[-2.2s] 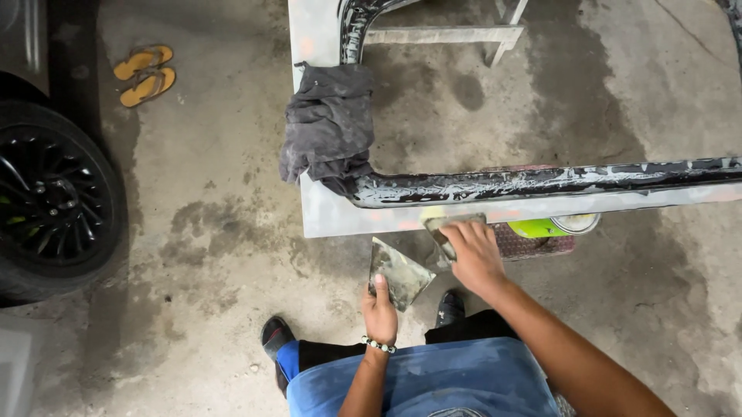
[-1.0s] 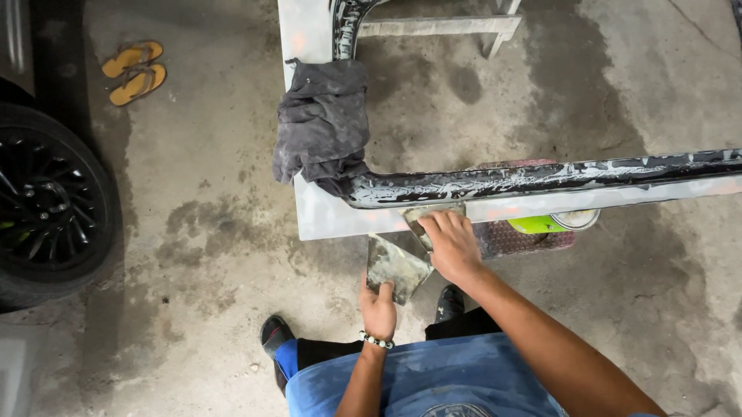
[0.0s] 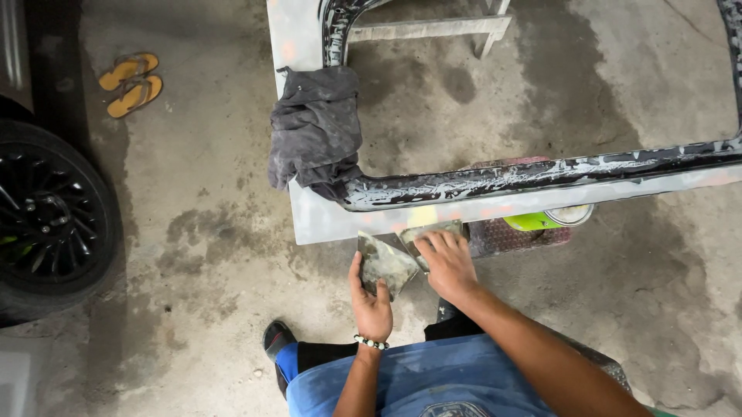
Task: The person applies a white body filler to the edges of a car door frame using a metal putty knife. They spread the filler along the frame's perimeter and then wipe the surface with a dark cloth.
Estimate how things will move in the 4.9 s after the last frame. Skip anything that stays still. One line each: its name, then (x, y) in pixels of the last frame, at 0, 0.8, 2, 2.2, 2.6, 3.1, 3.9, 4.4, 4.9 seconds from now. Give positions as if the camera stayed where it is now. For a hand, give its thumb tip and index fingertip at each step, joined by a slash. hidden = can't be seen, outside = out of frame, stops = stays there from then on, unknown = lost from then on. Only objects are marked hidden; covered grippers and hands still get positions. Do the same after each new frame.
triangular metal putty knife: (384, 266) (406, 280) (422, 283) (397, 289) (400, 273) (402, 272) (401, 272) stops
triangular metal putty knife: (424, 240) (451, 310) (435, 279) (458, 236) (459, 207) (452, 211) (452, 214) (448, 227) (432, 211)
left hand: (381, 280)/(358, 253) (393, 291)/(376, 258) (403, 312)/(402, 270) (387, 304)/(373, 272) (385, 287)/(371, 256) (386, 286)/(372, 257) (386, 285)/(373, 256) (382, 283)/(368, 255) (380, 283)/(366, 255)
right hand: (441, 260)/(419, 239) (462, 325)/(459, 302) (443, 282)/(431, 253) (470, 250)/(462, 227) (471, 213)/(451, 197) (465, 218)/(445, 205) (462, 230)/(442, 211) (460, 237)/(440, 219) (445, 221)/(428, 204)

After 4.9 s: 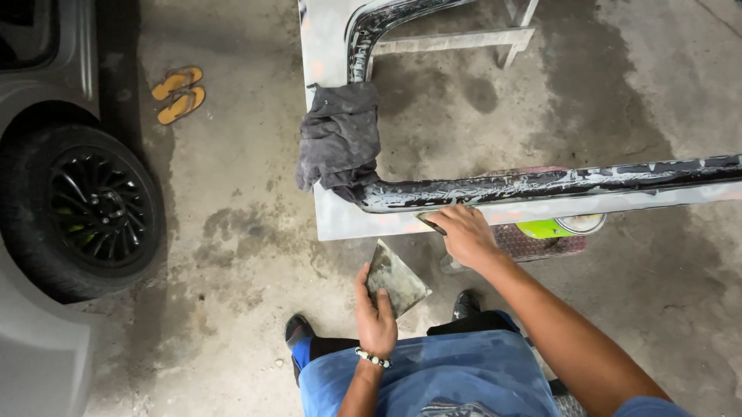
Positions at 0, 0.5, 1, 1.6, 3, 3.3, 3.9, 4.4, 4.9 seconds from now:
triangular metal putty knife: (395, 279) (395, 279) (394, 280) (388, 277) (390, 284) (392, 282) (393, 278) (391, 279) (381, 266)
triangular metal putty knife: (436, 222) (437, 221) (441, 236) (425, 271) (439, 220) (442, 219) (447, 223) (452, 266) (440, 305)
left hand: (380, 291)/(368, 264) (380, 290)/(368, 263) (379, 291)/(366, 264) (371, 288)/(358, 263) (373, 292)/(364, 267) (374, 290)/(366, 264) (375, 285)/(367, 261) (374, 286)/(367, 262) (364, 273)/(353, 249)
right hand: (448, 233)/(431, 216) (446, 239)/(428, 218) (454, 258)/(430, 236) (448, 285)/(424, 264) (456, 232)/(436, 213) (456, 233)/(435, 215) (460, 246)/(435, 223) (465, 285)/(448, 262) (448, 316)/(444, 294)

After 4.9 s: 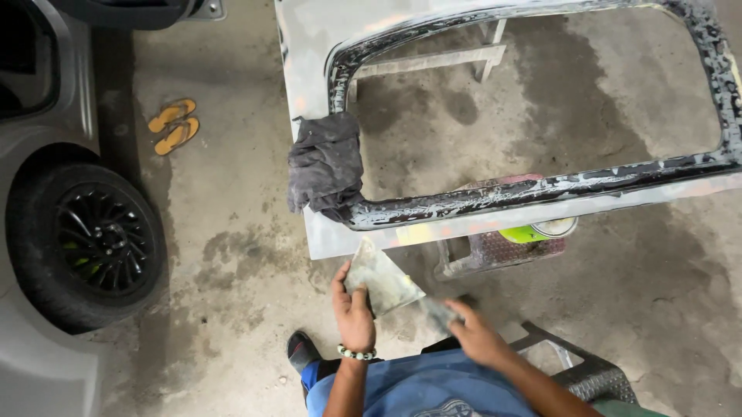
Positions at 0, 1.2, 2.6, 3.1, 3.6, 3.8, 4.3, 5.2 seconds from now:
triangular metal putty knife: (379, 279) (391, 292) (383, 289) (387, 288) (388, 288) (387, 289) (388, 292) (377, 285)
triangular metal putty knife: (439, 314) (440, 228) (445, 270) (430, 230) (430, 229) (430, 229) (436, 241) (438, 319)
left hand: (363, 287)/(351, 263) (382, 307)/(368, 283) (373, 301)/(358, 278) (376, 301)/(362, 278) (377, 302)/(362, 280) (376, 302)/(361, 278) (377, 305)/(362, 281) (360, 293)/(348, 270)
right hand: (447, 324)/(442, 303) (448, 235)/(435, 223) (457, 285)/(443, 264) (441, 243)/(428, 226) (438, 244)/(424, 225) (436, 246)/(423, 226) (443, 264)/(425, 241) (446, 327)/(445, 307)

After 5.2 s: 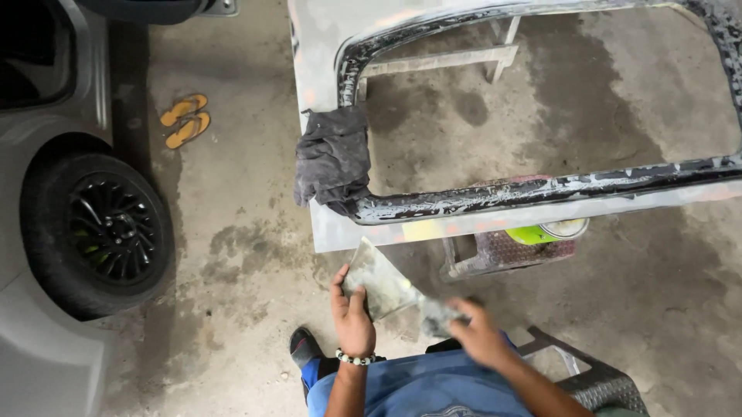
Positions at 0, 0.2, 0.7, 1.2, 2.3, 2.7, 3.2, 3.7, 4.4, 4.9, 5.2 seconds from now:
triangular metal putty knife: (377, 280) (372, 291) (372, 302) (380, 297) (391, 276) (397, 263) (399, 259) (371, 269) (378, 245) (371, 261) (380, 267)
triangular metal putty knife: (438, 316) (453, 272) (468, 237) (461, 244) (465, 221) (468, 221) (460, 222) (442, 233) (440, 295) (459, 264) (436, 296)
left hand: (360, 288)/(348, 265) (356, 299)/(347, 276) (354, 310)/(345, 287) (363, 303)/(355, 280) (375, 282)/(367, 262) (381, 269)/(374, 249) (379, 266)/(371, 247) (356, 275)/(348, 256) (363, 254)/(347, 238) (355, 274)/(339, 258) (365, 280)/(345, 263)
right hand: (446, 324)/(445, 305) (458, 270)/(461, 253) (471, 223)/(474, 211) (465, 231)/(475, 216) (466, 206)/(463, 207) (469, 207)/(467, 208) (460, 211)/(457, 214) (442, 219)/(444, 207) (451, 290)/(446, 287) (476, 255)/(468, 248) (455, 290)/(452, 274)

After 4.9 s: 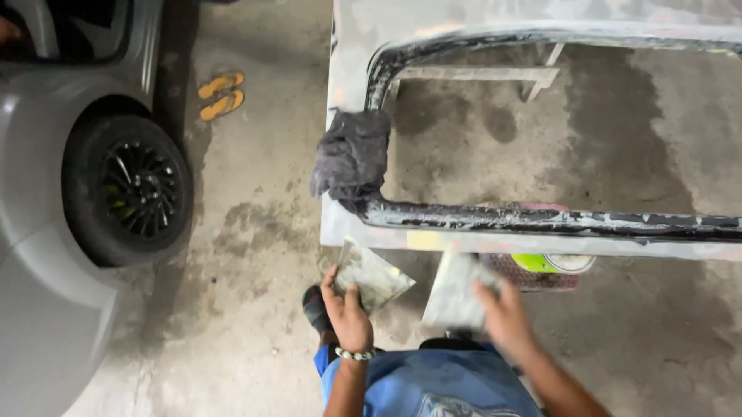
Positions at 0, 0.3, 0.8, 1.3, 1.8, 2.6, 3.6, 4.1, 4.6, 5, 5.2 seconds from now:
triangular metal putty knife: (370, 276) (377, 285) (375, 284) (387, 280) (376, 275) (376, 312) (388, 314) (383, 308) (377, 286) (382, 294) (382, 293)
triangular metal putty knife: (458, 291) (430, 320) (454, 305) (467, 271) (440, 325) (458, 248) (436, 244) (436, 273) (467, 272) (465, 243) (466, 270)
left hand: (353, 287)/(340, 268) (361, 295)/(344, 275) (355, 294)/(340, 273) (370, 291)/(355, 267) (358, 286)/(343, 262) (359, 315)/(360, 289) (370, 316)/(372, 291) (365, 312)/(362, 288) (361, 296)/(350, 275) (366, 300)/(355, 280) (366, 300)/(355, 280)
right hand: (476, 285)/(469, 276) (450, 317)/(450, 300) (472, 305)/(466, 295) (491, 272)/(484, 260) (454, 318)/(454, 300) (458, 267)/(448, 247) (438, 263)/(422, 242) (448, 290)/(436, 276) (475, 290)/(464, 266) (475, 262)/(462, 239) (475, 283)/(462, 264)

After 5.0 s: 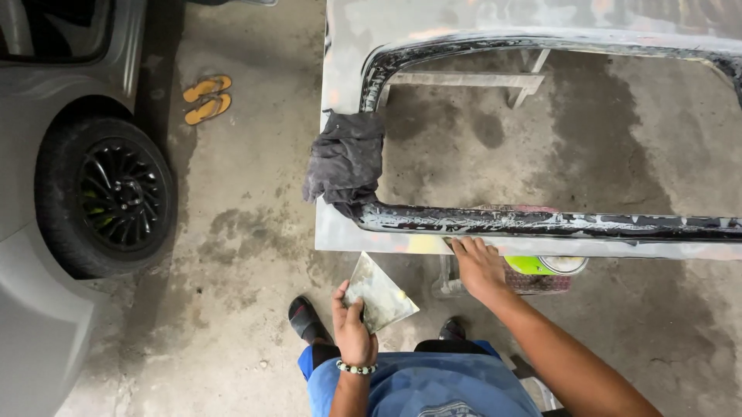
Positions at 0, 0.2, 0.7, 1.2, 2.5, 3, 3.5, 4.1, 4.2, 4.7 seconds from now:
triangular metal putty knife: (376, 294) (376, 293) (376, 295) (364, 281) (359, 284) (359, 283) (362, 279) (394, 285) (419, 310) (437, 344)
triangular metal putty knife: (457, 244) (458, 271) (443, 273) (440, 308) (427, 248) (421, 244) (426, 266) (480, 270) (513, 257) (491, 336)
left hand: (359, 300)/(349, 280) (360, 301)/(348, 280) (360, 302)/(349, 281) (347, 289)/(335, 272) (344, 290)/(334, 272) (343, 287)/(334, 270) (347, 285)/(338, 268) (373, 281)/(368, 262) (401, 298)/(402, 280) (420, 339)/(425, 322)
right hand: (467, 262)/(454, 240) (467, 284)/(454, 265) (451, 289)/(440, 273) (438, 320)/(431, 310) (420, 264)/(417, 252) (424, 261)/(414, 248) (440, 284)/(429, 270) (495, 265)/(496, 255) (528, 235)/(523, 230) (491, 315)/(484, 318)

